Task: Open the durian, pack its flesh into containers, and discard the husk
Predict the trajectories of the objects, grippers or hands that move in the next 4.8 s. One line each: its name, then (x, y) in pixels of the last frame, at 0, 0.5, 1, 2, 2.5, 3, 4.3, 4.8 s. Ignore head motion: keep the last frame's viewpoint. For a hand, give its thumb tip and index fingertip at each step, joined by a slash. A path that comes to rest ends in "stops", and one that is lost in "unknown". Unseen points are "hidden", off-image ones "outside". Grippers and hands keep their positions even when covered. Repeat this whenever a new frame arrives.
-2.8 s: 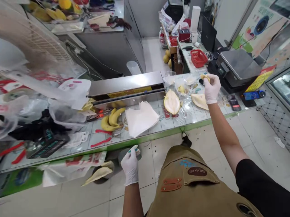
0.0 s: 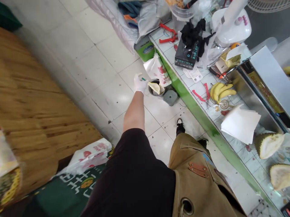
wedge-shaped durian husk: (281, 177) (281, 177) (281, 177) (276, 167) (277, 166) (275, 162) outside (231, 164)
white paper sheet: hidden hidden hidden (246, 121) (241, 118) (256, 120) hidden hidden

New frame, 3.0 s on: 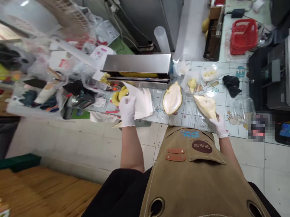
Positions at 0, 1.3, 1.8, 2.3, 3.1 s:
wedge-shaped durian husk: (206, 107) (197, 130) (169, 131) (143, 137) (121, 135)
white paper sheet: (135, 99) hidden hidden hidden (95, 172)
left hand: (136, 98)/(133, 102) (200, 120)/(198, 123) (151, 138)/(158, 128) (111, 163)/(114, 150) (79, 173)/(81, 162)
right hand: (210, 119)/(214, 111) (207, 125)/(204, 125) (157, 148)/(158, 132) unknown

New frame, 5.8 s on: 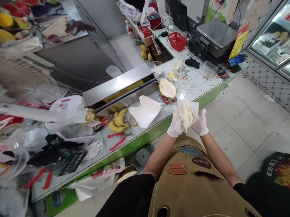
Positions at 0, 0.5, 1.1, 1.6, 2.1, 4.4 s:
white paper sheet: (189, 113) (197, 87) (203, 75) (201, 57) (191, 62) (211, 64)
yellow durian flesh lobe: (185, 116) (191, 94) (196, 76) (201, 57) (196, 59) (213, 64)
right hand: (203, 107)/(187, 108) (205, 82)/(200, 85) (213, 65)/(211, 70) (202, 56)/(198, 58) (200, 53)/(191, 59) (219, 55)/(209, 63)

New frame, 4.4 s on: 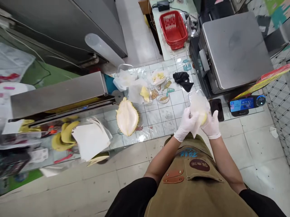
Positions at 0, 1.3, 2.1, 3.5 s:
white paper sheet: (198, 113) (194, 102) (190, 105) (190, 115)
yellow durian flesh lobe: (202, 116) (196, 99) (190, 103) (187, 114)
clear plastic container: (198, 101) (198, 101) (198, 101) (190, 111)
left hand: (199, 111)/(196, 110) (193, 105)/(191, 102) (188, 108)/(188, 107) (180, 115)/(180, 112)
right hand: (215, 110)/(200, 106) (192, 102)/(198, 97) (189, 105)/(192, 101) (197, 113)/(200, 114)

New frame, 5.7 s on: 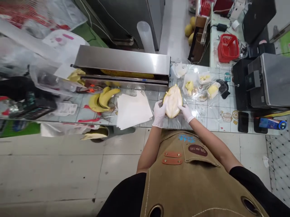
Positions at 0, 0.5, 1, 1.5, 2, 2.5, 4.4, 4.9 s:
oval durian section with flesh: (173, 101) (179, 109) (181, 110) (180, 110) (179, 110) (179, 111) hidden (181, 111)
left hand: (165, 103)/(162, 101) (172, 109)/(168, 108) (174, 110)/(171, 109) (174, 114)/(171, 112) stops
right hand: (176, 106)/(180, 106) (183, 112)/(186, 114) (186, 113)/(189, 115) (182, 109)/(186, 99) (182, 110)/(184, 100) (182, 111)/(184, 100) unknown

